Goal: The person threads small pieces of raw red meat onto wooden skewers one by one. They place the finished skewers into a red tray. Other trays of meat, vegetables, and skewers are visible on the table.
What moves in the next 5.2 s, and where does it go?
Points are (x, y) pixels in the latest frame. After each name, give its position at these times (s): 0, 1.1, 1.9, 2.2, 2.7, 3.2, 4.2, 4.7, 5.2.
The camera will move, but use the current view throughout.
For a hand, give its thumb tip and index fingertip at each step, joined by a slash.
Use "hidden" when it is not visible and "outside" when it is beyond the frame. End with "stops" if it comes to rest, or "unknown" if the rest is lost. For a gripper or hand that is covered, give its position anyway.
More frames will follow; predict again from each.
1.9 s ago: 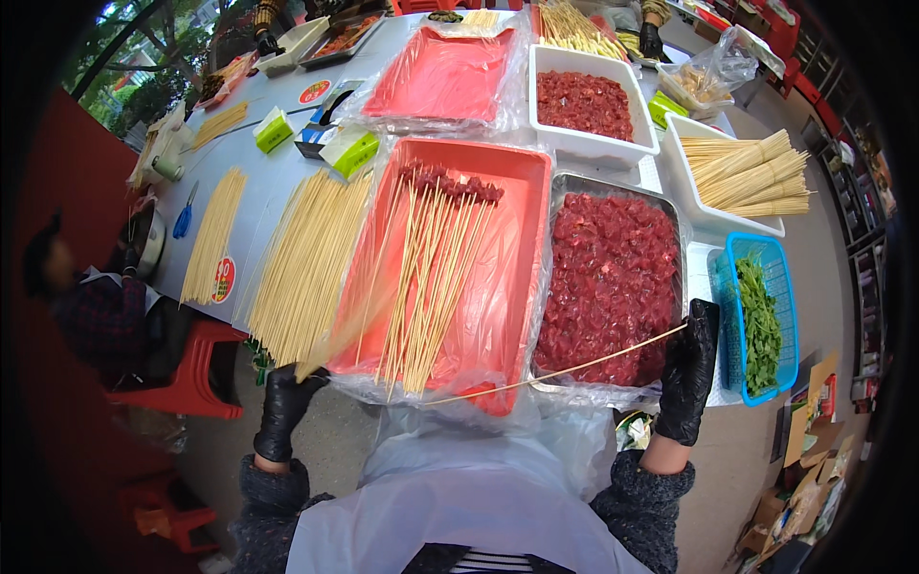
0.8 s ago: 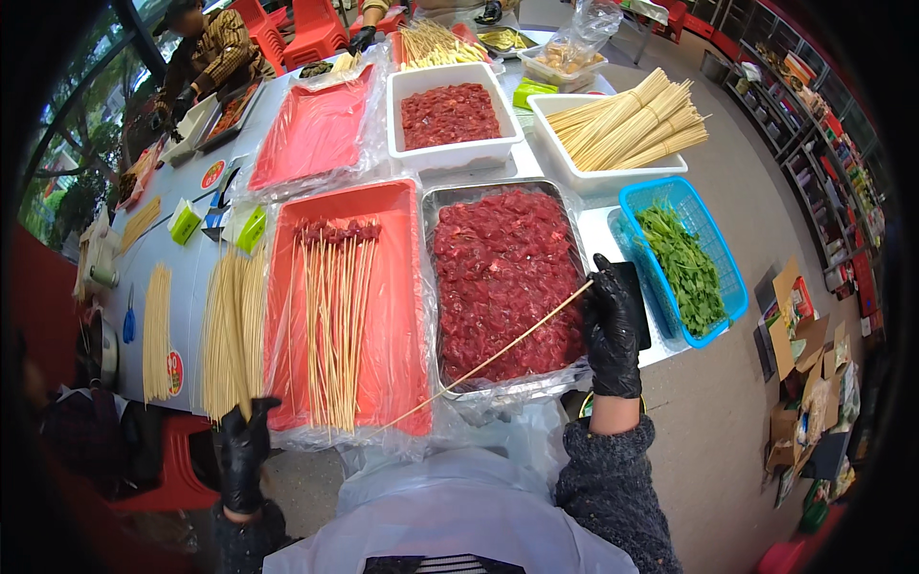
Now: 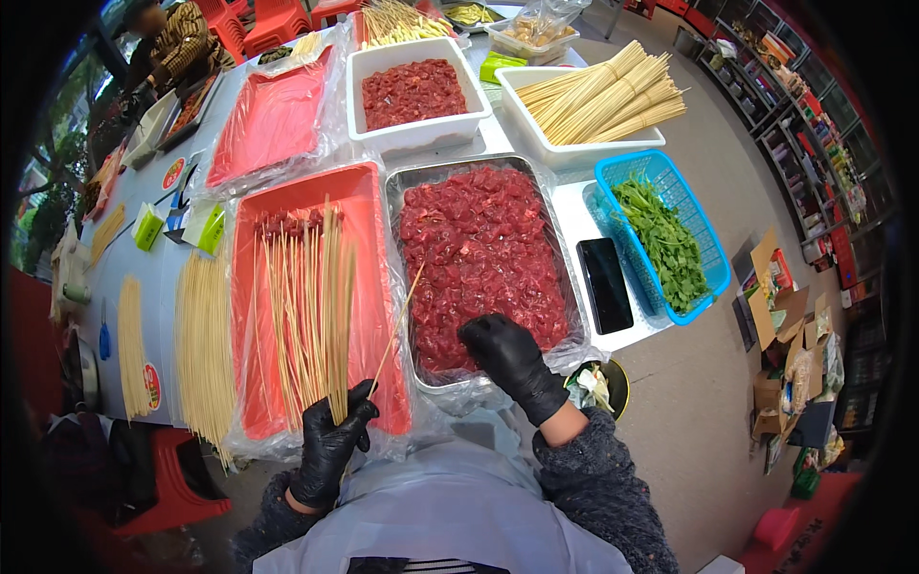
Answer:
bundle of wooden skewers: (337, 319) (428, 340) (436, 332) (425, 319) (425, 319) (424, 317) (406, 307) (408, 300) (414, 314)
single wooden skewer: (396, 330) (451, 367) (450, 365) (450, 345) (449, 344) (448, 344) (436, 335) (443, 328) (446, 341)
left hand: (368, 409)/(371, 388) (393, 436)/(406, 411) (403, 426)/(416, 402) (398, 417)/(413, 391) (397, 418)/(411, 390) (396, 415)/(411, 390) (393, 404)/(403, 386) (395, 402)/(403, 386) (394, 413)/(404, 395)
right hand: (476, 345)/(468, 331) (512, 310)/(513, 295) (502, 310)/(494, 306) (486, 325)/(484, 313) (475, 325)/(485, 308) (480, 323)/(484, 306) (496, 314)/(494, 284) (480, 320)/(485, 283) (495, 301)/(487, 289)

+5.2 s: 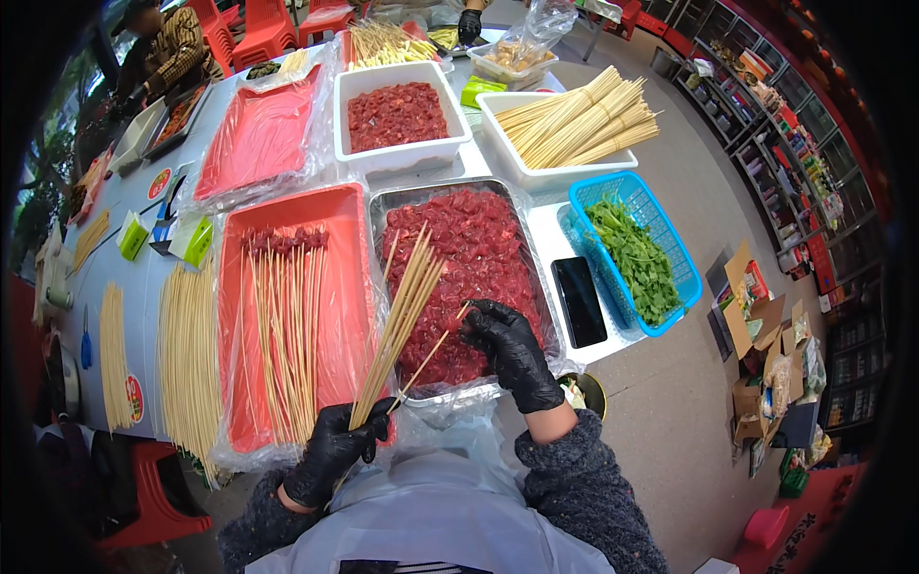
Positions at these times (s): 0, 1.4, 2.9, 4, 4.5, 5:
bundle of wooden skewers: (398, 330) (301, 286) (349, 332) (375, 338) (380, 334) (396, 332)
single wooden skewer: (429, 356) (330, 320) stops
single wooden skewer: hidden hidden (392, 345) (414, 365) (417, 364) (423, 361)
left hand: (380, 425)/(389, 408) (326, 326)/(330, 312) (341, 414)/(342, 407) (352, 424)/(350, 419) (363, 431)/(358, 421) unknown
right hand: (475, 318)/(467, 307) (483, 316)/(486, 288) (430, 314)/(430, 302) (483, 304)/(480, 297) (479, 302)/(482, 297) (478, 295)/(477, 291)

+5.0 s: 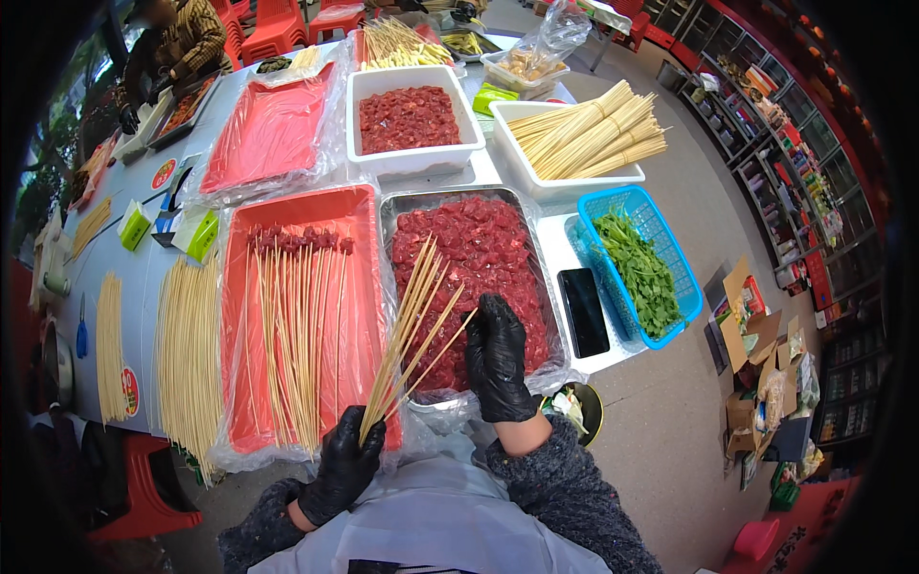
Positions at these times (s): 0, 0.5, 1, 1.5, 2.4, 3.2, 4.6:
right hand: (486, 302)/(486, 298) (488, 305)/(487, 304) (472, 312)/(470, 311) (462, 337)/(461, 331) (495, 321)/(494, 314) (507, 317)/(513, 302) (478, 320)/(483, 305)

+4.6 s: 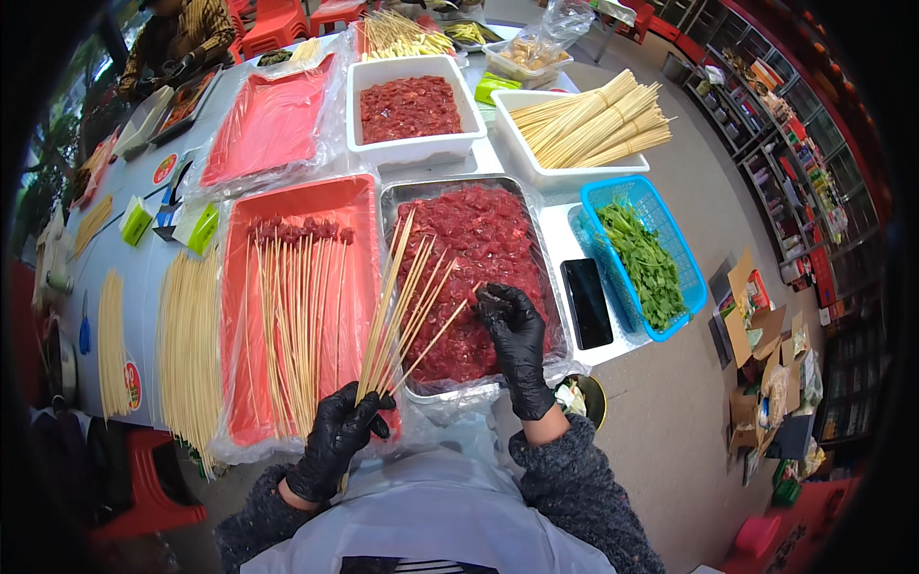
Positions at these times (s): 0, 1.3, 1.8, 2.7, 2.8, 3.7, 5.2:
bundle of wooden skewers: (393, 313) (417, 326) (407, 326) (404, 309) (404, 309) (425, 331) (422, 335)
single wooden skewer: (435, 340) (452, 359) (445, 359) (449, 333) (453, 337) (458, 346) (452, 356)
left hand: (378, 398)/(391, 403) (389, 409)/(393, 401) (388, 407)/(388, 403) (393, 400)/(396, 387) (392, 400)/(395, 386) (392, 414)/(395, 404) (390, 416)/(393, 408)
right hand: (479, 311)/(484, 295) (520, 312)/(523, 296) (505, 316)/(509, 302) (497, 317)/(500, 303) (497, 320)/(499, 305) (521, 298)/(516, 290) (518, 306)/(521, 289)

